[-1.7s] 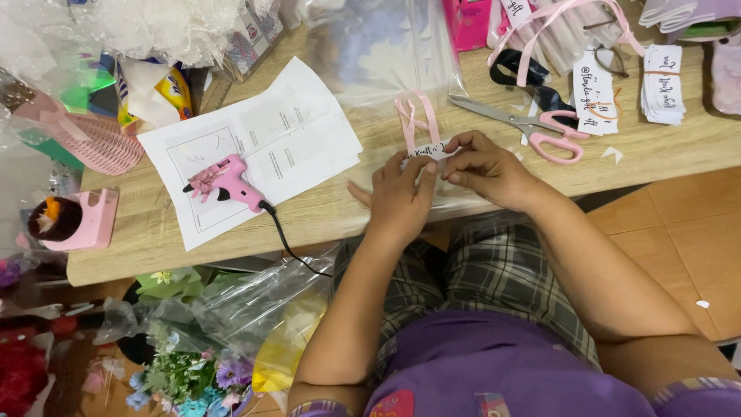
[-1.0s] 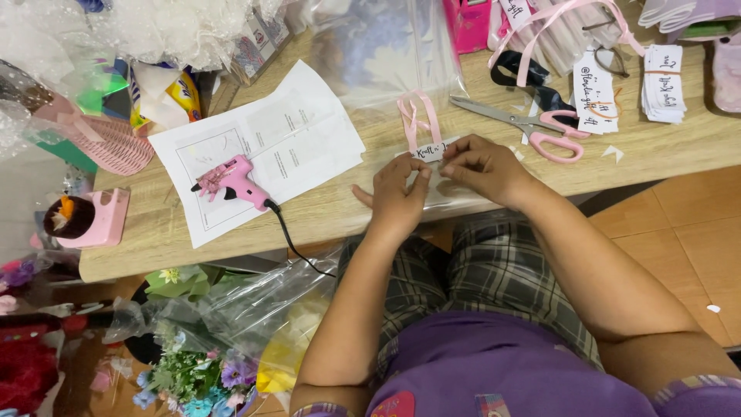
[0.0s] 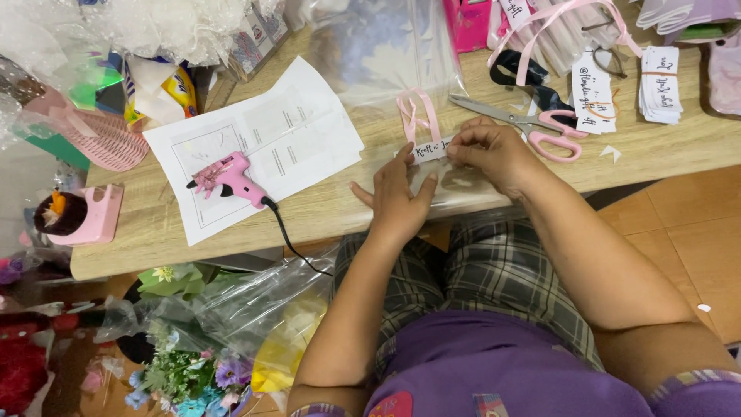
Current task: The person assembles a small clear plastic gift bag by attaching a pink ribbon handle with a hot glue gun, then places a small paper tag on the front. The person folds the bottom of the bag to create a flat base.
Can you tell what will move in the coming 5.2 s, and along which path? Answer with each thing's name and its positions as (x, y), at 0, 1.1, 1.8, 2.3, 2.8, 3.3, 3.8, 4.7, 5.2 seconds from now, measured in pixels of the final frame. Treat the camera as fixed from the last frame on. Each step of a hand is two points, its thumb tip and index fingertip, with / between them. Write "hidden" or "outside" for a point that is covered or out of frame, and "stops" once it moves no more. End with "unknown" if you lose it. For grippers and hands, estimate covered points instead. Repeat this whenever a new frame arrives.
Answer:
piece of clear tape: (447, 156) (461, 147) (463, 146) (463, 148) (465, 149) hidden hidden hidden hidden
left hand: (435, 176)/(413, 147) (474, 191)/(448, 157) (475, 188)/(448, 154) (476, 191)/(449, 154) (476, 192)/(449, 156) (476, 193)/(448, 155) (425, 188)/(405, 166) (406, 189)/(402, 168) (408, 190)/(403, 169)
right hand: (448, 153)/(449, 148) (459, 144)/(462, 133) (462, 145)/(464, 136) (465, 146)/(462, 138) (468, 147)/(469, 135) (462, 143)/(470, 122) (458, 146)/(460, 132) outside (492, 1)/(492, 5)

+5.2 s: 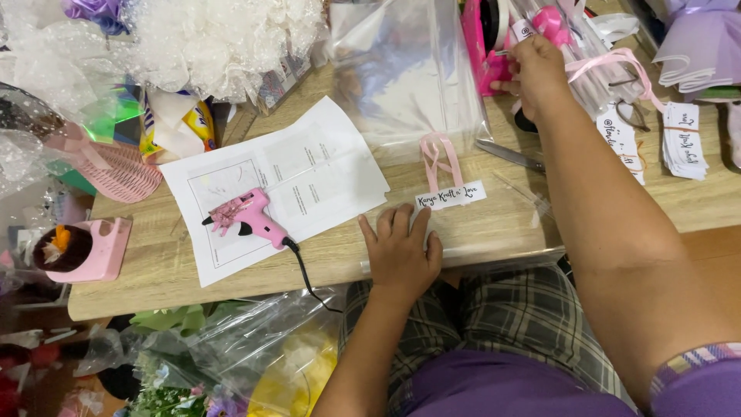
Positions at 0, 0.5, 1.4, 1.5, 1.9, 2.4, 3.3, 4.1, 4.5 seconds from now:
piece of clear tape: (501, 52) (501, 50) (452, 194) (436, 211) (420, 223) (416, 219) (416, 211) (414, 207) (414, 205)
left hand: (432, 233)/(427, 212) (430, 233)/(426, 211) (426, 224)/(417, 214) (427, 222)/(419, 212) (423, 224)/(419, 227) (420, 223)/(414, 228) (424, 229)/(406, 200) (413, 227)/(410, 206) (408, 226)/(414, 209)
right hand: (515, 51)/(516, 55) (506, 61)/(504, 69) (456, 187)/(450, 185) (445, 209)/(440, 205) (427, 230)/(427, 228) (427, 231)/(425, 198) (421, 203)/(420, 194) stops

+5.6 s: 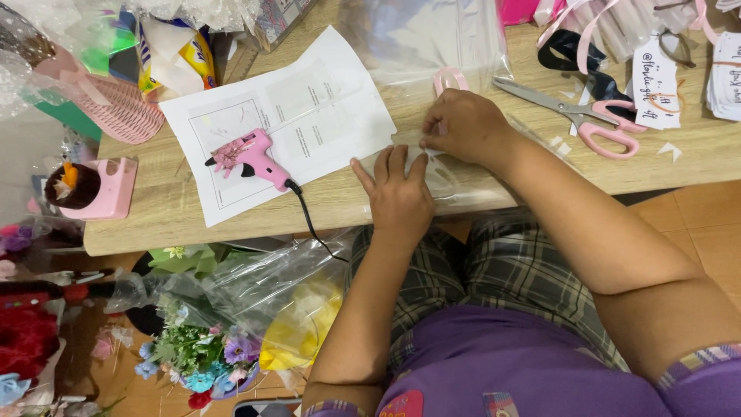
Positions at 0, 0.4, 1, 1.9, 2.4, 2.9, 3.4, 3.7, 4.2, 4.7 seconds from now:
piece of clear tape: hidden hidden hidden hidden hidden hidden outside outside (502, 44) (481, 148)
left hand: (412, 173)/(423, 157) (412, 173)/(423, 156) (416, 174)/(441, 146) (428, 181)/(449, 156) (431, 176)/(452, 154) (438, 171)/(447, 151) (440, 172)/(449, 152) (441, 173)/(450, 152) (438, 171)/(446, 152) (438, 171)/(442, 156)
right hand: (421, 144)/(429, 131) (422, 136)/(426, 102) (491, 152)/(482, 147) (534, 138)/(539, 122) outside outside outside outside (502, 39)/(502, 40) (478, 151)/(481, 148)

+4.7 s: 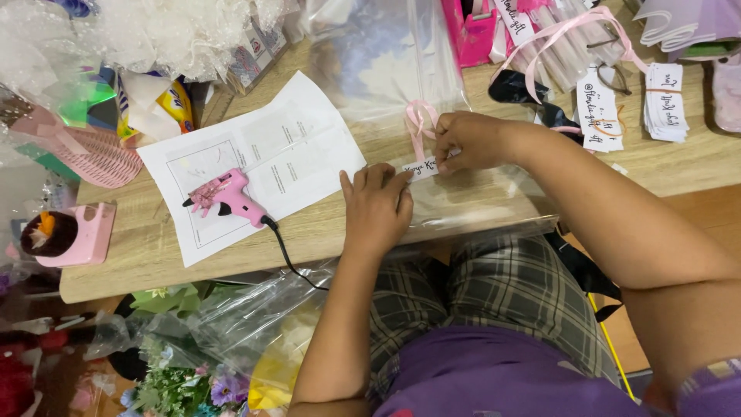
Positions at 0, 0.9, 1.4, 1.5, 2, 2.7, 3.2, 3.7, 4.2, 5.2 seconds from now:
piece of clear tape: (445, 169) (445, 166) (430, 169) (430, 168) (432, 167) (439, 164) hidden hidden hidden hidden
left hand: (405, 192)/(409, 178) (404, 192)/(408, 178) (404, 191)/(407, 177) (404, 191)/(407, 177) (404, 191)/(407, 177) (403, 193)/(411, 178) (400, 207)/(419, 178) (404, 188)/(395, 161) (407, 176)/(400, 160) (406, 181)/(405, 184)
right hand: (442, 171)/(445, 169) (446, 167)/(453, 167) (433, 172)/(434, 169) (433, 171)/(435, 169) (434, 170)/(440, 167) (439, 168)/(447, 154) (418, 215)/(442, 165) (460, 180)/(471, 138) (490, 151)/(487, 134) (507, 165)/(511, 168)

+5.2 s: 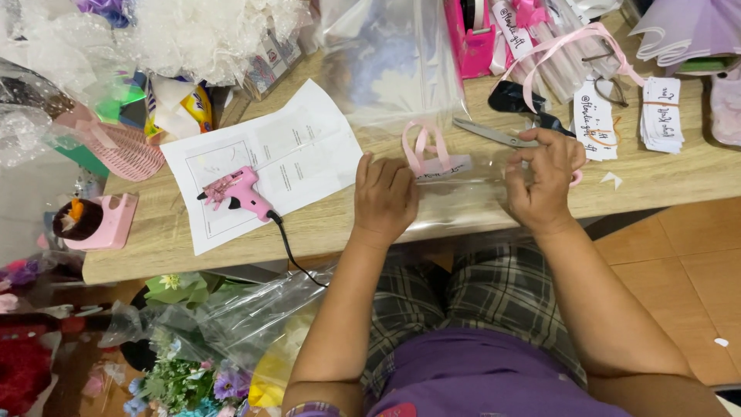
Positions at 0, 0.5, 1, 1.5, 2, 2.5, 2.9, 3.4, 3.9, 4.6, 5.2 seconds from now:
clear plastic gift bag with pink ribbon handles: (454, 195) (450, 193) (445, 196) (447, 199) (446, 193) (441, 155) (438, 161) (437, 159) (428, 159) (432, 185) (451, 190)
white paper tag reading Karya Kraft n' Love: (443, 169) (445, 163) (438, 168) (435, 173) (426, 160) (410, 71) (397, 89) (399, 73) (391, 71) (403, 89) (415, 104)
left hand: (410, 177)/(409, 179) (419, 180)/(417, 164) (416, 174)/(416, 132) (417, 177)/(421, 142) (401, 166)/(408, 134) (411, 189)/(404, 162) (402, 191)/(383, 167) (378, 167)/(369, 126) (421, 270)/(423, 234) (388, 257)/(401, 242) (379, 282)/(378, 268)
right hand: (509, 163)/(512, 166) (466, 173)/(465, 135) (453, 163)/(438, 127) (450, 168)/(433, 129) (479, 152)/(467, 120) (467, 35)/(468, 11) (469, 49)/(472, 2) (491, 217)/(494, 172) (488, 237)/(489, 178) (521, 256)/(505, 202) (595, 242)/(592, 234)

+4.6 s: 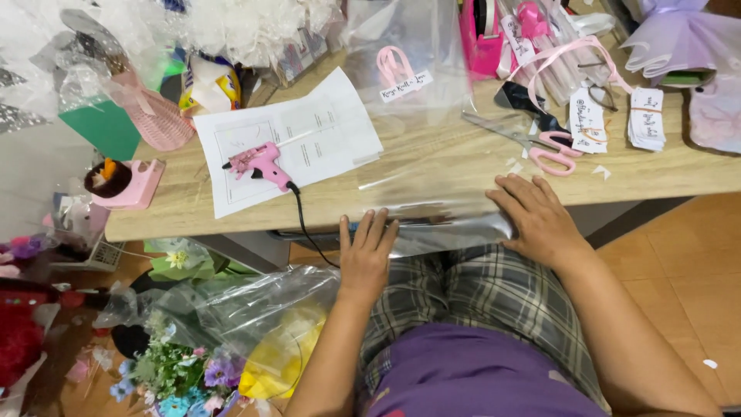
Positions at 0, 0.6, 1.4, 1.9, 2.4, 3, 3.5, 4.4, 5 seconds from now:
clear plastic gift bag with pink ribbon handles: (426, 164) (441, 165) (445, 166) (442, 166) (444, 174) (442, 172) (444, 174) (449, 173) (452, 175)
white paper tag reading Karya Kraft n' Love: (406, 86) (416, 95) (419, 97) (419, 101) (422, 104) (422, 107) (425, 107) (431, 113) (436, 123)
left hand: (384, 234)/(396, 219) (375, 249)/(375, 235) (370, 246)/(371, 220) (379, 254)/(369, 225) (377, 264)/(374, 261) (371, 259)/(373, 244) (379, 265)/(374, 247) (389, 263)/(377, 232) (375, 250)/(366, 238)
right hand: (504, 243)/(491, 191) (566, 223)/(563, 216) (547, 235)/(550, 200) (557, 239)/(555, 214) (567, 241)/(563, 228) (554, 248)/(548, 222) (557, 243)/(549, 224) (544, 247)/(546, 214) (558, 235)/(566, 205)

